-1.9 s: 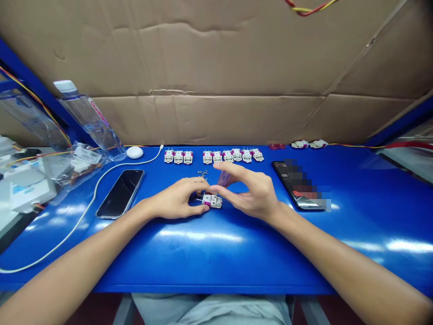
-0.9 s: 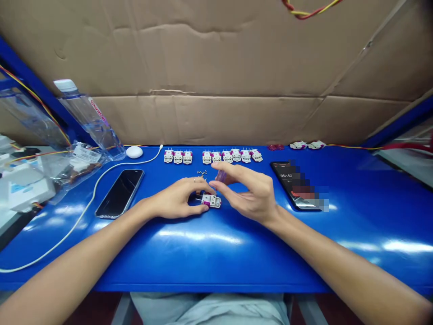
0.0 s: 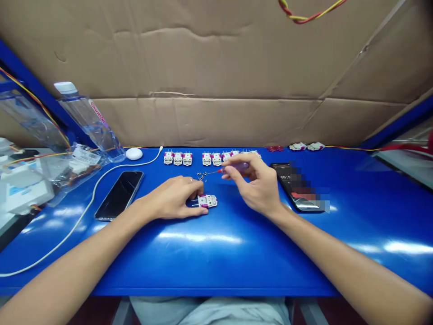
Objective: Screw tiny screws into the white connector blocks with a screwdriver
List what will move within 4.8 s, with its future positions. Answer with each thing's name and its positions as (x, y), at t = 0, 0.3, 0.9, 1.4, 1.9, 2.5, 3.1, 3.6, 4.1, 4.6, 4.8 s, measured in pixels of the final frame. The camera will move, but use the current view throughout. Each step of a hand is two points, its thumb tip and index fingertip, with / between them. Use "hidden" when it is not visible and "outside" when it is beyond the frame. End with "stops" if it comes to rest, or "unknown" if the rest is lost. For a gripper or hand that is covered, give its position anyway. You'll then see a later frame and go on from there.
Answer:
purple-handled screwdriver: (230, 169) (225, 176) (227, 176) (229, 177) (231, 176) (223, 177) (222, 177) (222, 177) (218, 180) (216, 183) (215, 183)
left hand: (207, 212)/(199, 201) (208, 212)/(198, 201) (213, 202)/(197, 196) (207, 192)/(206, 190) (211, 191)/(208, 195) (219, 199)/(209, 204) (215, 201)/(213, 205) (213, 202)/(212, 207) (213, 202)/(209, 207) stops
right hand: (225, 170)/(226, 165) (219, 178)/(218, 175) (225, 175)/(225, 172) (228, 175)/(230, 170) (224, 183)/(231, 159) (218, 189)/(221, 157) (220, 188)/(221, 156) (219, 188)/(219, 156) (214, 192)/(212, 162) (213, 195)/(209, 166) (215, 193)/(207, 165)

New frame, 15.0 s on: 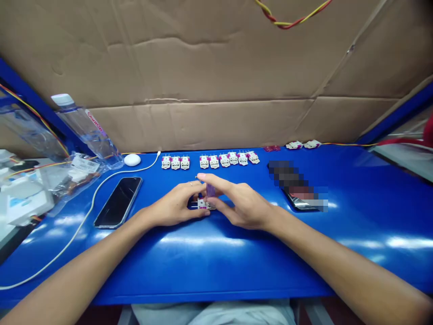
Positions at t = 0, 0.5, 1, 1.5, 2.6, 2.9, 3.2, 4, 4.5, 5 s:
purple-handled screwdriver: (210, 190) (212, 191) (213, 190) (212, 189) (214, 191) (216, 190) (221, 188) (224, 179) (224, 179) (229, 174)
white and magenta connector block: (206, 204) (205, 205) (206, 205) (206, 205) (206, 205) (205, 206) (203, 205) (193, 164) stops
left hand: (212, 210)/(205, 206) (212, 212)/(206, 206) (212, 214)/(207, 206) (212, 213)/(206, 206) (212, 212)/(207, 206) (213, 213)/(207, 206) (201, 211)/(210, 205) (196, 171)/(197, 159) (198, 168)/(199, 157) (208, 164)/(211, 151)
right hand: (209, 201)/(194, 176) (209, 202)/(199, 175) (210, 200)/(199, 176) (210, 198)/(199, 172) (210, 197)/(201, 175) (205, 198)/(203, 176) (214, 195)/(210, 168) (219, 185)/(213, 166) (219, 185)/(212, 168) (220, 179)/(221, 173)

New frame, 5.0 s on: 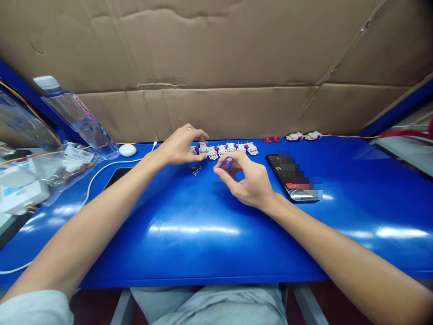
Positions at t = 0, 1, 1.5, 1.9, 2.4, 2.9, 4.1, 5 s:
purple-handled screwdriver: (225, 165) (213, 172) (216, 170) (214, 173) (214, 173) (213, 177) (220, 176) (210, 181)
white and magenta connector block: (203, 148) (187, 198) (200, 202) stops
left hand: (205, 155)/(208, 142) (180, 203)/(194, 194) (202, 194)/(194, 190) (195, 177)/(195, 174) (190, 177)/(194, 175) (194, 180)/(194, 179) (208, 192)/(204, 195) (210, 199)/(207, 203)
right hand: (215, 170)/(216, 164) (209, 178)/(203, 172) (212, 175)/(207, 171) (211, 178)/(206, 172) (211, 179)/(206, 173) (210, 181)/(205, 175) (214, 188)/(216, 159) (207, 193)/(206, 166)

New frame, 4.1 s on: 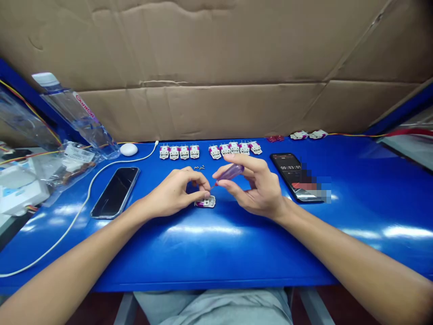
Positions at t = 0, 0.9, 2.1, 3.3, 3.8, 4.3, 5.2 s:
purple-handled screwdriver: (226, 175) (215, 180) (215, 179) (218, 177) (216, 180) (211, 178) (212, 174)
left hand: (212, 192)/(208, 195) (214, 199)/(211, 203) (207, 203)/(208, 197) (210, 199)/(207, 199) (212, 196)/(206, 200) (210, 196)/(206, 201) (211, 209)/(211, 199)
right hand: (219, 187)/(222, 158) (212, 193)/(212, 165) (212, 193)/(212, 161) (213, 192)/(221, 161) (212, 194)/(217, 165) (210, 192)/(211, 163) (210, 188)/(205, 157)

